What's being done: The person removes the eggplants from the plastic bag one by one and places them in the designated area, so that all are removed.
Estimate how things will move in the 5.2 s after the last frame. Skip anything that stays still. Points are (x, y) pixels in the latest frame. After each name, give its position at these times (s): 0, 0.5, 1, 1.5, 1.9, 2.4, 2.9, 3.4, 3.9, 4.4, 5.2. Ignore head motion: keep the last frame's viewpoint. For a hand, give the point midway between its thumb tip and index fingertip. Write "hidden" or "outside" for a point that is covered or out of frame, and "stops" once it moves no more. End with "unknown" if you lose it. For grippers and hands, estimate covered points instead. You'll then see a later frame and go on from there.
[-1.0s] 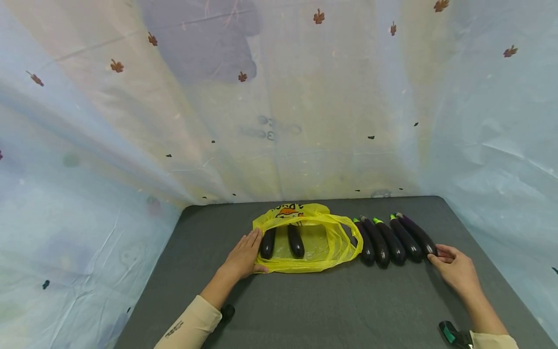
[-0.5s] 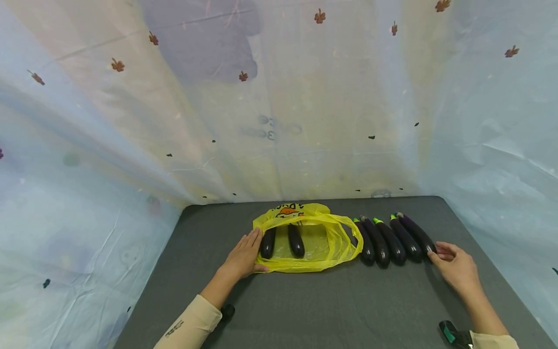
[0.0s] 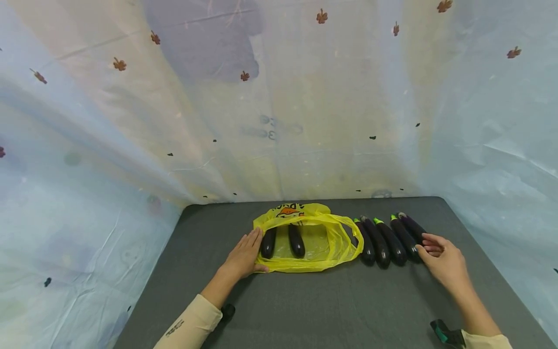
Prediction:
dark purple eggplant: (296, 240) (296, 240) (296, 240) (296, 240) (296, 240) (296, 240) (296, 240) (296, 240) (295, 240) (298, 240) (307, 244)
right hand: (417, 243) (388, 240) (360, 239) (336, 242) (320, 244) (305, 246) (297, 247) (294, 248) (294, 250) (299, 250) (309, 254)

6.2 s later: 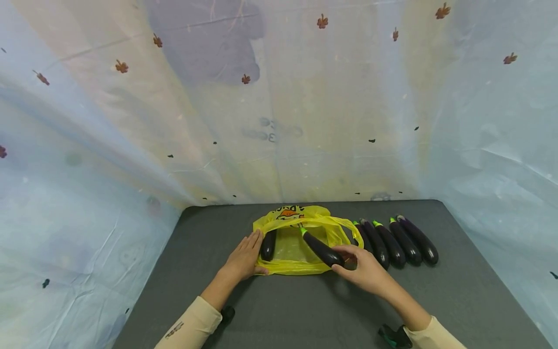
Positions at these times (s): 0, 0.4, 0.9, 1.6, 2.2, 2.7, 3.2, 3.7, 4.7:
dark purple eggplant: (323, 249) (334, 246) (351, 240) (376, 230) (395, 228) (414, 226) (428, 226) (437, 230) (438, 237)
right hand: (328, 259) (341, 255) (357, 249) (384, 242) (402, 241) (419, 239) (433, 238) (444, 240) (447, 247)

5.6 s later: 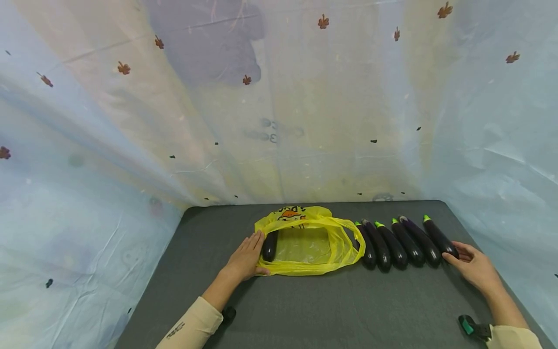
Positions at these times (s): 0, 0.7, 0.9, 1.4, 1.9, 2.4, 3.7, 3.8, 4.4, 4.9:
right hand: (448, 248) (452, 246) (451, 245) (449, 241) (428, 235) (405, 235) (345, 240) (341, 241) (320, 242) (302, 244)

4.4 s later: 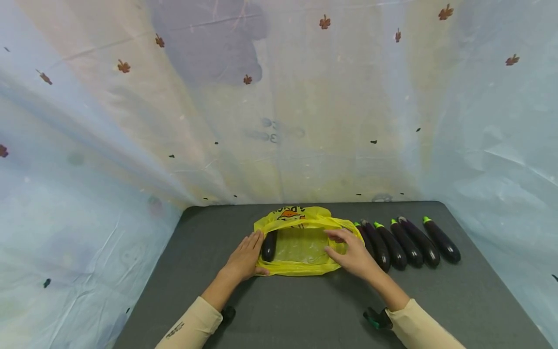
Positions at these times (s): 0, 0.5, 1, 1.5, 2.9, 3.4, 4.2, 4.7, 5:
dark purple eggplant: (269, 245) (269, 245) (269, 245) (269, 245) (269, 244) (272, 244) (284, 240) (291, 240) (297, 239)
right hand: (320, 242) (302, 244) (290, 246) (279, 247) (265, 253) (268, 253) (285, 246) (293, 245) (300, 245)

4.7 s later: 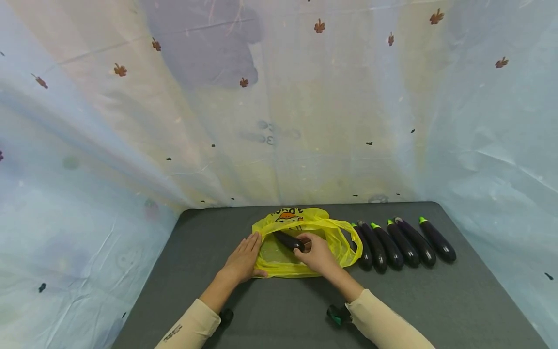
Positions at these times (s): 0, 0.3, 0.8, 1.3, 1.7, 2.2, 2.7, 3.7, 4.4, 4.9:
dark purple eggplant: (289, 241) (295, 240) (304, 243) (313, 248) (325, 248) (343, 243) (364, 232) (410, 221) (437, 222) (451, 228)
right hand: (291, 247) (298, 246) (310, 249) (322, 253) (336, 254) (356, 249) (379, 243) (423, 232) (445, 233) (460, 237)

